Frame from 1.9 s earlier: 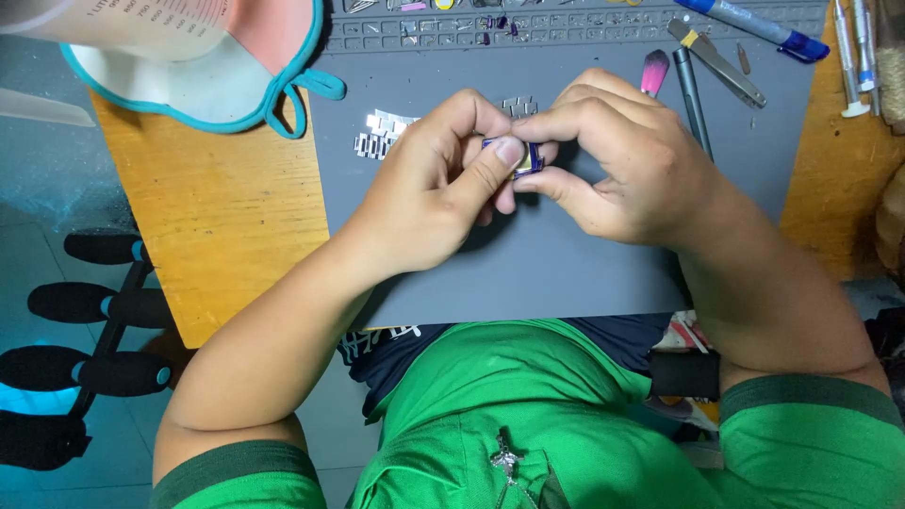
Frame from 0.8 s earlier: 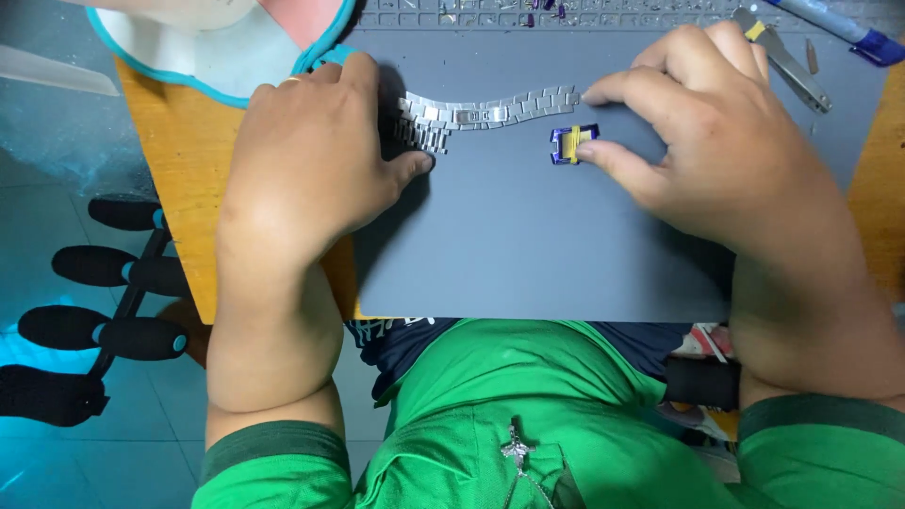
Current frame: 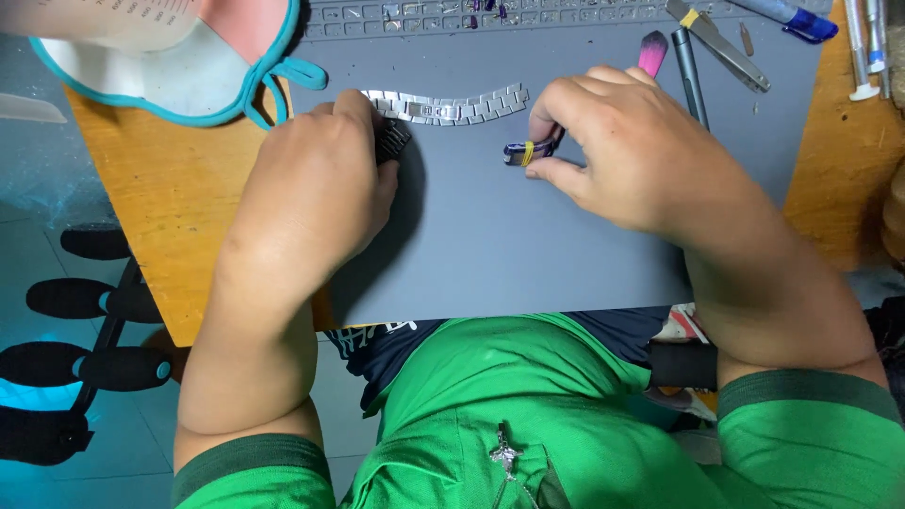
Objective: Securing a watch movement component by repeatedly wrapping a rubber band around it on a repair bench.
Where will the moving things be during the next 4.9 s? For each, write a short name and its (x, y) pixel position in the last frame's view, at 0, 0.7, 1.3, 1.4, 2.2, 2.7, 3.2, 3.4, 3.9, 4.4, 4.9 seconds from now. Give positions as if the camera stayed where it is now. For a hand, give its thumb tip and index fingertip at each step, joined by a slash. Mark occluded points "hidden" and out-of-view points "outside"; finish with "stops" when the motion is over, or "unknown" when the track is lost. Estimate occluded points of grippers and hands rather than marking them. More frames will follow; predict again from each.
purple watch case wrapped with a yellow band: (530, 151) (535, 98) (506, 97) (503, 99) (500, 111) (488, 108) (490, 111) (493, 112) (517, 134) stops
short metal watch bracelet piece: (392, 139) (485, 81) (489, 67) (484, 65) (483, 83) (466, 74) (468, 83) (473, 83) (507, 119) (518, 115) (517, 107)
left hand: (380, 165)/(354, 145) (479, 91)/(485, 84) (503, 126)/(504, 90) (495, 119)/(504, 88) (495, 115)/(492, 71) (479, 106)/(480, 61) (485, 113)/(482, 70) (489, 115)/(487, 72) (518, 152)/(520, 103) (524, 157)/(518, 101) (513, 138)/(524, 110)
right hand: (533, 174)/(544, 137) (539, 122)/(553, 90) (519, 108)/(541, 84) (527, 105)/(543, 65) (500, 142)/(508, 79) (501, 152)/(506, 81) (496, 139)/(504, 98) (497, 139)/(508, 102) (537, 109)/(520, 99) (535, 122)/(530, 106) (525, 111)/(520, 93)

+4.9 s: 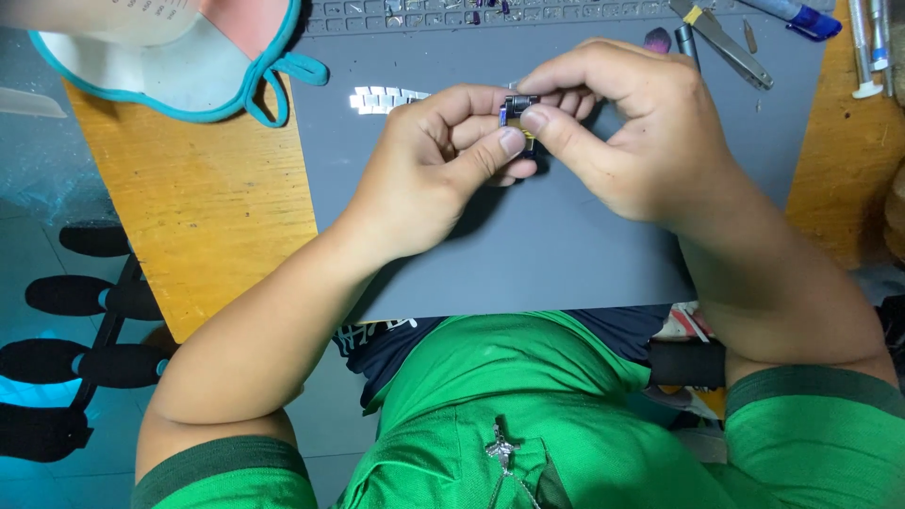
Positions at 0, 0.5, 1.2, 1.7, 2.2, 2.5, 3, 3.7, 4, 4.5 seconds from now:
purple watch case wrapped with a yellow band: (519, 129) (518, 128) (523, 134) (514, 125) (505, 105) (512, 105) (522, 122) (531, 122) stops
short metal watch bracelet piece: (520, 106) (516, 103) (517, 107) (508, 98) (493, 80) (505, 80) (516, 102) (525, 99) (526, 102) (523, 107)
yellow rubber band: hidden hidden hidden outside (611, 55) (580, 73) (863, 227) (561, 307) (574, 302) (573, 234)
left hand: (515, 137)/(526, 109) (507, 125)/(522, 109) (511, 126)/(518, 113) (504, 122)/(512, 106) (490, 109)/(495, 88) (501, 105)/(508, 88) (508, 120)/(512, 103) (519, 114)/(523, 102) (522, 121)/(527, 109) (519, 126)/(523, 112)

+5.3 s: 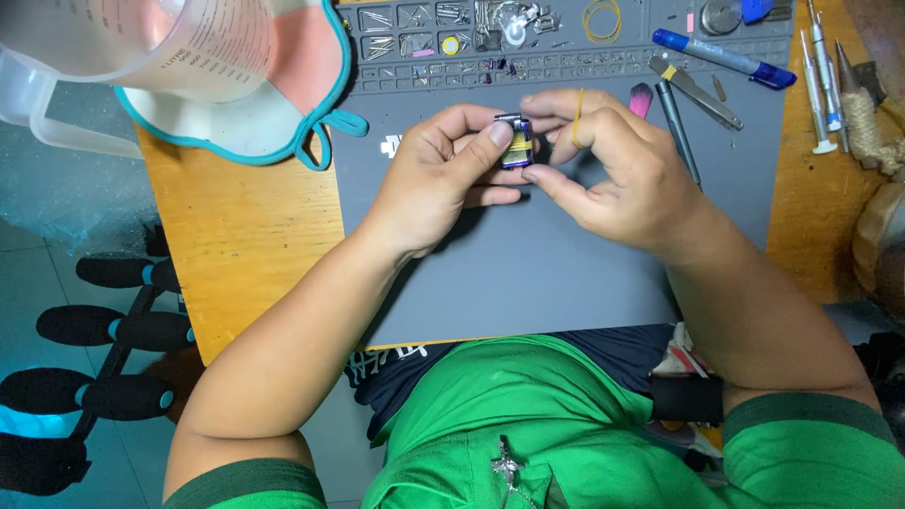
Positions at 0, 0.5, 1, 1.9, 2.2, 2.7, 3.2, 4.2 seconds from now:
purple watch case wrapped with a yellow band: (516, 144) (519, 146) (520, 151) (514, 159) (518, 155) (534, 159) stops
short metal watch bracelet piece: (509, 120) (513, 123) (513, 128) (511, 134) (515, 131) (525, 135) stops
left hand: (502, 132)/(513, 129) (509, 137)/(520, 132) (510, 145)/(518, 140) (508, 142)/(514, 154) (510, 143)/(518, 149) (515, 160)/(523, 143) (521, 162)/(529, 148) (518, 157)/(537, 138)
right hand: (527, 171)/(563, 159) (528, 170)/(561, 156) (526, 171)/(550, 153) (510, 187)/(541, 146) (518, 174)/(547, 149) (525, 174)/(547, 130) (527, 182)/(546, 134) (521, 193)/(545, 124)

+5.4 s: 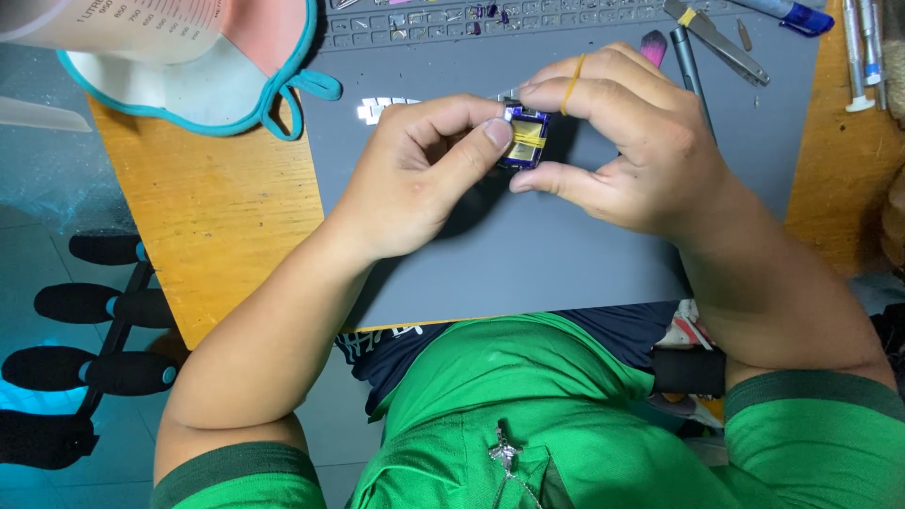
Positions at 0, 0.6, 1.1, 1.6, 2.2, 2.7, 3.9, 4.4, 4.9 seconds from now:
purple watch case wrapped with a yellow band: (525, 139) (523, 138) (524, 129) (528, 127) (526, 125) (541, 139) (525, 127) (509, 121) (515, 118)
short metal watch bracelet piece: (513, 103) (518, 100) (521, 97) (524, 95) (521, 93) (541, 116) (543, 125) (524, 118) (519, 114)
yellow rubber band: (571, 85) (568, 85) (596, 53) (575, 87) (574, 82) (582, 76) (592, 71) (617, 56) (574, 76)
left hand: (503, 130)/(523, 139) (509, 140)/(529, 124) (514, 140)/(529, 92) (519, 140)/(528, 88) (517, 139)/(526, 85) (530, 155)/(541, 119) (531, 163)/(526, 124) (519, 147)/(513, 116) (513, 136)/(509, 111)
right hand: (504, 184)/(530, 103) (507, 184)/(526, 97) (539, 154)/(553, 50) (545, 126)/(542, 101) (545, 121)/(539, 95) (556, 108)/(556, 109) (556, 99)/(550, 95) (548, 133)/(559, 77) (513, 149)/(530, 95)

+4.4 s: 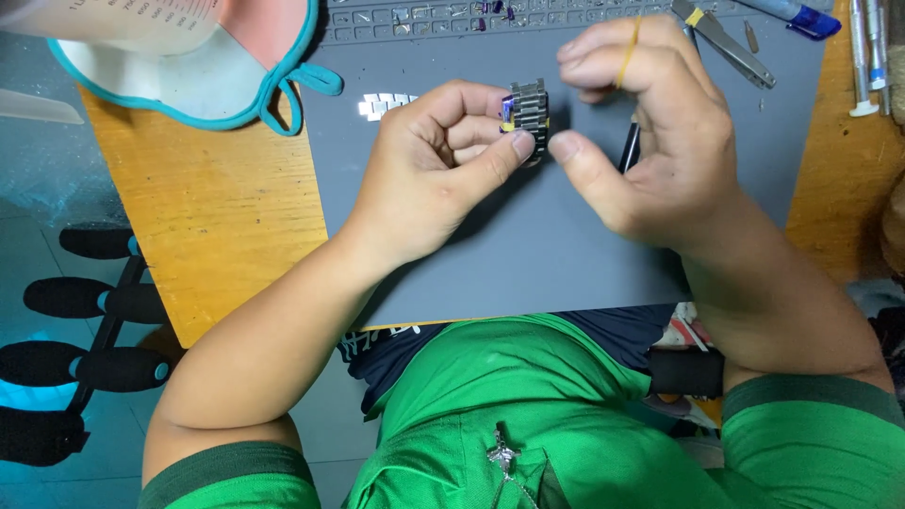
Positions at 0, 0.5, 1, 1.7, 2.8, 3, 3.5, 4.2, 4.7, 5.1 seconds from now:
purple watch case wrapped with a yellow band: (515, 119) (521, 115) (520, 116) (538, 144) (534, 143) (536, 146) (533, 148) (523, 125) (523, 120) (527, 133)
short metal watch bracelet piece: (530, 116) (525, 111) (517, 107) (545, 147) (535, 148) (537, 151) (535, 152) (526, 129) (523, 123) (535, 133)
yellow rubber band: (628, 54) (583, 74) (622, 66) (544, 143) (539, 139) (541, 137) (541, 147) (574, 132) (567, 126) (556, 134)
left hand: (525, 145)/(519, 114) (519, 134)/(515, 109) (513, 127)/(513, 110) (532, 162)/(529, 150) (525, 155)/(538, 139) (524, 156)/(539, 143) (521, 158)/(536, 144) (513, 137)/(517, 123) (513, 135)/(521, 117) (523, 157)/(528, 134)
right hand: (554, 132)/(568, 75) (519, 148)/(537, 92) (619, 79)/(579, 55) (519, 215)/(532, 98) (536, 178)/(535, 118) (524, 195)/(528, 112) (513, 212)/(534, 115) (519, 187)/(549, 85) (515, 161)/(543, 92) (516, 218)/(539, 77)

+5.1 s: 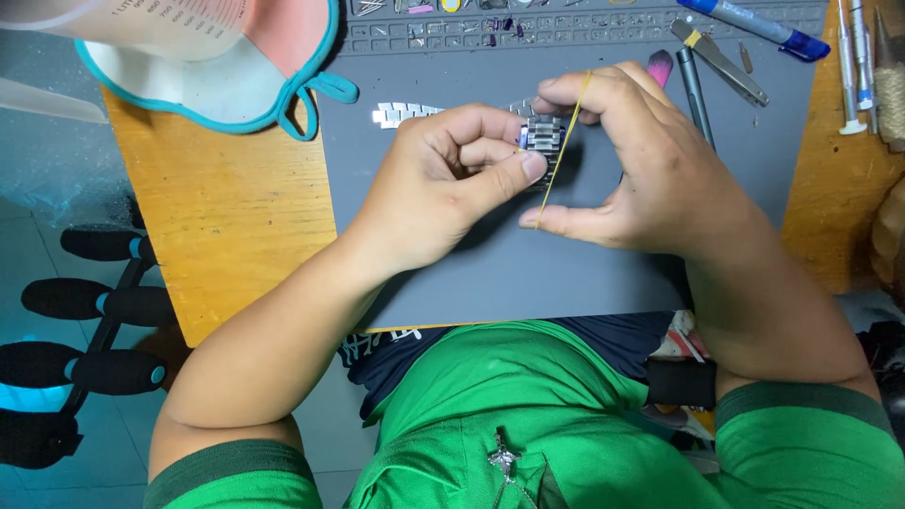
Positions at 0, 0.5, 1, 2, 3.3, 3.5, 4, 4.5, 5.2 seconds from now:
purple watch case wrapped with a yellow band: (537, 144) (551, 163) (529, 154) (513, 96) (551, 174) (561, 195) (567, 202) (556, 184) (534, 134)
short metal watch bracelet piece: (544, 144) (557, 166) (502, 151) (491, 102) (531, 170) (543, 186) (550, 193) (561, 183) (540, 128)
yellow rubber band: (564, 146) (553, 162) (499, 153) (505, 145) (530, 157) (546, 174) (560, 181) (572, 164) (548, 137)
left hand: (533, 167)/(538, 145) (544, 184)/(543, 165) (488, 168)/(504, 132) (481, 114)/(498, 90) (512, 179)/(543, 154) (523, 195)/(553, 169) (536, 206)/(558, 178) (550, 198)/(559, 179) (535, 162)/(541, 122)
right hand: (524, 224)/(549, 93) (520, 228)/(533, 124) (519, 208)/(523, 213) (538, 188)/(541, 196) (603, 195)/(597, 220) (629, 178)/(617, 205) (620, 138)/(621, 168) (617, 129)/(597, 156) (545, 167)/(547, 142)

